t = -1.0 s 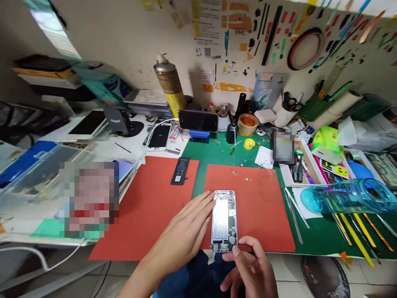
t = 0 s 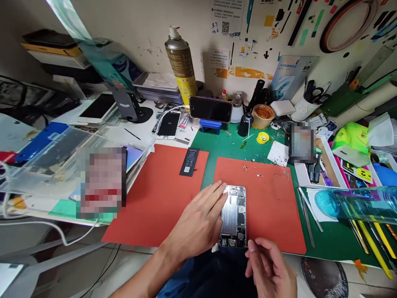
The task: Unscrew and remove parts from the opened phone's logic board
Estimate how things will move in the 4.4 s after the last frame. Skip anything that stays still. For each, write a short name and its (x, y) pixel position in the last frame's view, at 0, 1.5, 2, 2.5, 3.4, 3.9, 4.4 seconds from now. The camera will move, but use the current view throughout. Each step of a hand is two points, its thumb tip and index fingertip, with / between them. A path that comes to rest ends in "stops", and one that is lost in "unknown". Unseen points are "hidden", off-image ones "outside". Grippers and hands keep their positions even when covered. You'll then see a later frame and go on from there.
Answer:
opened phone chassis: (233, 216) (235, 216) (235, 216) (234, 216) (245, 213) (241, 213) (238, 212)
metal tweezers: (306, 219) (306, 219) (306, 219) (306, 219) (306, 219) (306, 219) (308, 208)
right hand: (252, 244)/(252, 246) (273, 192)/(273, 196) (287, 187)/(283, 188) (292, 206)/(288, 210) (261, 240)/(259, 219) (392, 247)/(375, 246) (313, 221)/(308, 221)

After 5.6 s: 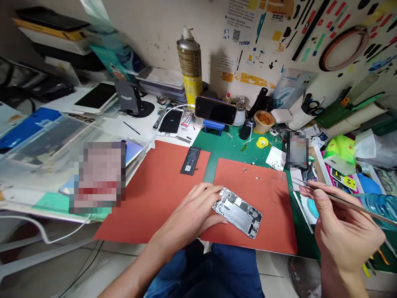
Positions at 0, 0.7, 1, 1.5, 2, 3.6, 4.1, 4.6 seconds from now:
opened phone chassis: (238, 213) (237, 210) (237, 209) (239, 207) (237, 207) (241, 212) (236, 215) (234, 205)
metal tweezers: (342, 201) (311, 188) (314, 188) (309, 187) (309, 187) (311, 191) (258, 209) (243, 265)
left hand: (227, 220)/(223, 203) (224, 214)/(223, 200) (225, 212)/(224, 197) (223, 207)/(226, 191) (223, 209)/(225, 191) (229, 217)/(230, 194) (220, 196)/(220, 200) (222, 205)/(228, 194)
right hand: (311, 187)/(316, 183) (302, 183)/(302, 183) (295, 181)/(294, 182) (290, 182)/(289, 182) (289, 182)/(286, 182) (290, 189)/(293, 186) (268, 231)/(253, 225) (241, 234)/(233, 232)

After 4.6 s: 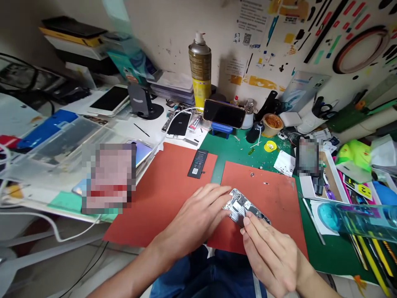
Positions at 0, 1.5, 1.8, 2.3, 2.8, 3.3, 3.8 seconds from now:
opened phone chassis: (243, 211) (247, 216) (247, 216) (246, 216) (246, 216) (244, 215) (244, 219)
metal tweezers: (254, 277) (240, 261) (240, 262) (240, 262) (241, 262) (246, 259) (260, 263)
left hand: (230, 210)/(236, 199) (230, 217)/(234, 197) (230, 217)/(234, 196) (230, 217)/(235, 196) (230, 218)/(235, 197) (232, 218)/(236, 197) (234, 218)/(236, 196)
right hand: (250, 242)/(242, 239) (235, 237)/(231, 227) (235, 237)/(231, 226) (236, 235)/(231, 225) (237, 235)/(232, 225) (241, 231)/(234, 222) (255, 239)/(246, 232)

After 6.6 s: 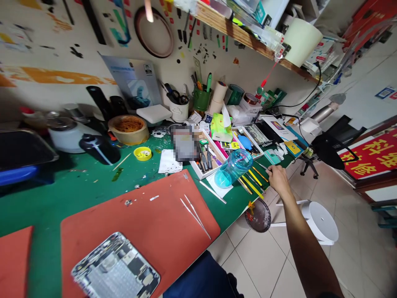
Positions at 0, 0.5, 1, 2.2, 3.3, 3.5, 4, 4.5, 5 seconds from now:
opened phone chassis: (115, 272) (138, 274) (122, 285) (122, 285) (122, 285) (122, 285) (124, 285) stops
silver screwdriver with red cap: (262, 166) (239, 171) (194, 181) (130, 258) (113, 280) (111, 280) (153, 223) (136, 232) (136, 232)

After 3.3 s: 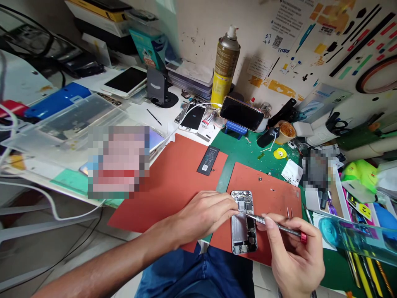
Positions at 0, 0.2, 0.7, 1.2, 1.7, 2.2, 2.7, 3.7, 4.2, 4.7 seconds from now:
silver screwdriver with red cap: (274, 224) (275, 224) (295, 212) (281, 206) (279, 205) (278, 204) (274, 199) (270, 195) stops
left hand: (238, 211)/(239, 213) (240, 216)/(236, 212) (245, 215)/(248, 198) stops
right hand: (267, 223)/(284, 225) (271, 221)/(289, 224) (283, 212)/(300, 208) (273, 207)/(282, 201) (270, 206)/(280, 201) (270, 205)/(277, 199) (265, 197)/(270, 198) (264, 194)/(265, 196) (264, 197)/(263, 194) (264, 197)/(262, 194)

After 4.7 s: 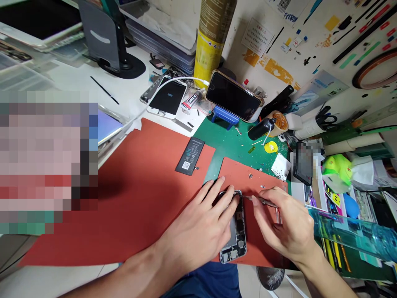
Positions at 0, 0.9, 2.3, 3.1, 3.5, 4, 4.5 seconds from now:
silver screwdriver with red cap: (265, 202) (304, 198) (265, 221) (273, 227) (276, 207) (271, 204) (270, 203)
left hand: (232, 221)/(238, 198) (225, 215)/(233, 216) (232, 222)/(232, 223) (232, 226)/(234, 222) (233, 220)/(243, 200) (234, 219)/(241, 197) (233, 218)/(240, 197)
right hand: (257, 201)/(257, 199) (303, 193)/(311, 196) (268, 219)/(275, 214) (271, 224)/(281, 221) (270, 210)/(281, 203) (267, 206)/(275, 199) (266, 205)/(273, 198)

